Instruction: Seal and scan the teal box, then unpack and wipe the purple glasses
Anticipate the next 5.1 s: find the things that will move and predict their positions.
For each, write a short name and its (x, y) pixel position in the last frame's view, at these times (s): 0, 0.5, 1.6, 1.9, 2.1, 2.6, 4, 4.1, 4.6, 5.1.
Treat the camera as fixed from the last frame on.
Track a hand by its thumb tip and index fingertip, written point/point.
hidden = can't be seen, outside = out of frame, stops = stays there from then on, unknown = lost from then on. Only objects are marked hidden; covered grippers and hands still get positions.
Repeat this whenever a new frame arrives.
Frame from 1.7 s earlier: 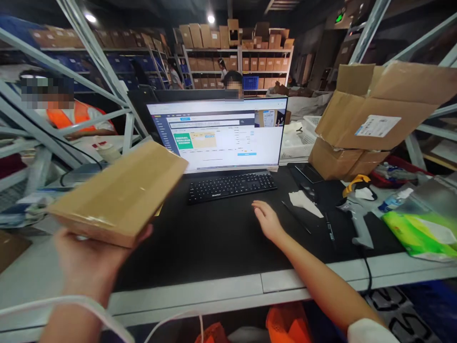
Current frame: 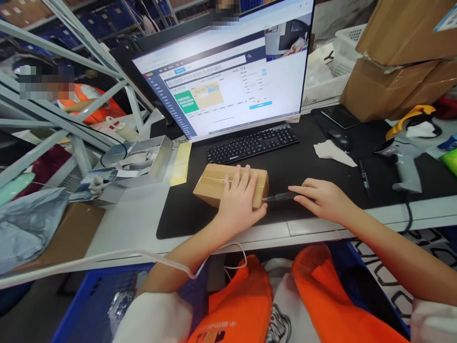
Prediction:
small brown cardboard shipping box: (230, 187) (230, 187) (178, 210) (190, 208) (223, 187) (231, 185) (241, 181) (242, 182) (236, 181) (236, 182)
black utility knife: (281, 197) (279, 191) (209, 179) (225, 181) (263, 181) (286, 195) (267, 164) (260, 154) (223, 189) (334, 149)
left hand: (264, 205)/(257, 174) (260, 203)/(259, 171) (132, 208)/(143, 202) (142, 195)/(150, 191) (184, 173)/(193, 162) (206, 175)/(208, 160) (223, 197)/(215, 182) (225, 202)/(221, 189) (225, 202)/(227, 193) (228, 198)/(229, 188)
right hand: (295, 197)/(286, 189) (292, 185)/(283, 179) (209, 172)/(214, 179) (227, 172)/(232, 179) (265, 176)/(267, 182) (295, 199)/(291, 195) (271, 160)/(265, 171) (267, 152)/(267, 162) (244, 188)/(240, 182) (338, 150)/(344, 150)

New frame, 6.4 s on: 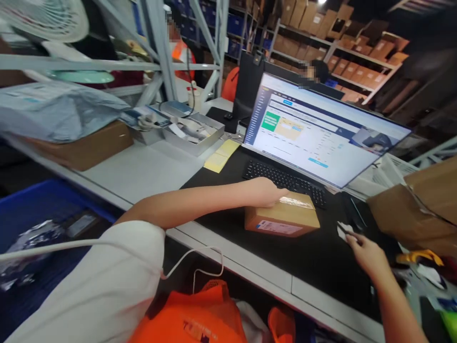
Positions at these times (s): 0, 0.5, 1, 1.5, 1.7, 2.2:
small brown cardboard shipping box: (283, 213) (279, 214) (280, 214) (283, 211) (284, 211) (291, 205)
black utility knife: (348, 232) (338, 230) (330, 229) (322, 227) stops
left hand: (272, 200)/(279, 197) (274, 176)/(281, 180) (271, 184)/(273, 182) (280, 218)/(288, 209) (275, 222)/(268, 216) (264, 208)/(258, 204)
right hand: (348, 235)/(346, 236) (286, 208)/(287, 208) unknown

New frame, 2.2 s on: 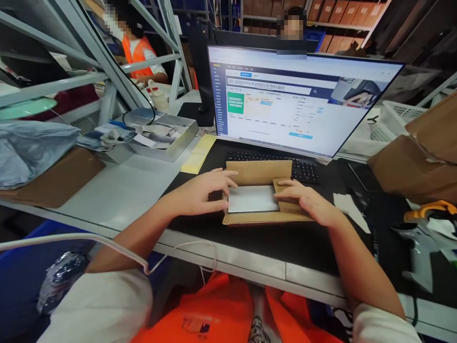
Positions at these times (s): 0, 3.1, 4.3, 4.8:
small brown cardboard shipping box: (263, 194) (296, 149) hidden (176, 163)
silver box sleeve with goggles graphic: (253, 198) (253, 198) (240, 207) (248, 207)
left hand: (230, 206)/(226, 202) (229, 179)/(231, 162) unknown
right hand: (299, 201)/(274, 198) (312, 190)/(312, 156) (249, 223)/(246, 193) (273, 189)/(268, 181)

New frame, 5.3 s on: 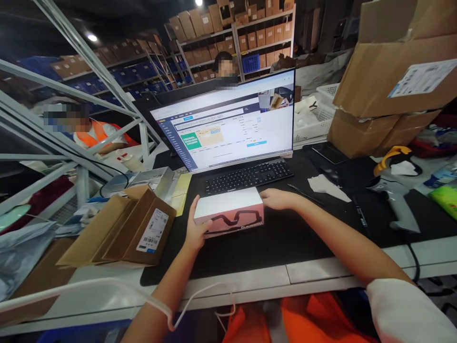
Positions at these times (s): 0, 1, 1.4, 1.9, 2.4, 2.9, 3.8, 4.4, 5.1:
silver box sleeve with goggles graphic: (229, 212) (219, 216) (226, 219) (163, 224) (164, 221) (151, 220) stops
white inner box tray: hidden (269, 206) (264, 214) (265, 206) (259, 209) (262, 209) (261, 207) (261, 208) (262, 212)
black glasses pouch: hidden (274, 206) (268, 214) (267, 204) (259, 207) (264, 207) (265, 204) (264, 207) (276, 193)
left hand: (211, 220)/(198, 197) (193, 206)/(198, 201) (204, 213)/(205, 202) (154, 222)/(141, 206) (156, 217)/(159, 217) (253, 208)/(258, 203) (255, 206)/(258, 187) (244, 224)/(247, 194) (244, 224)/(251, 192)
right hand: (261, 201)/(260, 208) (286, 196)/(286, 188) (267, 229)/(259, 204) (274, 220)/(270, 195) (272, 222)/(267, 210) (271, 222)/(266, 211) (276, 211)/(270, 195) (275, 210)/(273, 211) (291, 192)/(296, 193)

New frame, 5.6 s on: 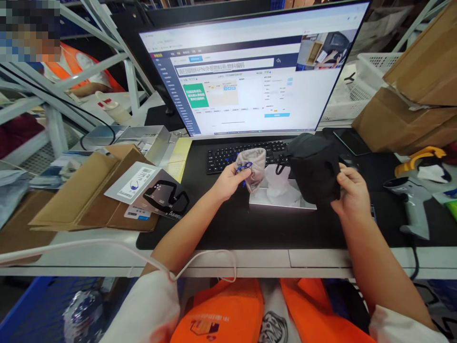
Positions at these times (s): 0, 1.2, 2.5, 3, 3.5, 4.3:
white inner box tray: (281, 193) (281, 193) (281, 193) (281, 193) (283, 194) (244, 177)
black glasses pouch: (314, 169) (338, 159) (310, 161) (313, 161) (310, 161) (305, 166)
plastic-wrapped purple glasses: (252, 167) (233, 171) (222, 173) (264, 185) (263, 186) (233, 172)
left hand: (252, 170)/(253, 164) (225, 160)/(230, 161) (214, 164)/(220, 156) (247, 189)/(256, 190) (252, 198)/(256, 202) (228, 192)/(227, 190)
right hand: (335, 174)/(337, 175) (356, 165)/(361, 166) (326, 172)/(325, 173) (327, 170)/(327, 171) (324, 171)/(322, 173) (325, 171)/(326, 173)

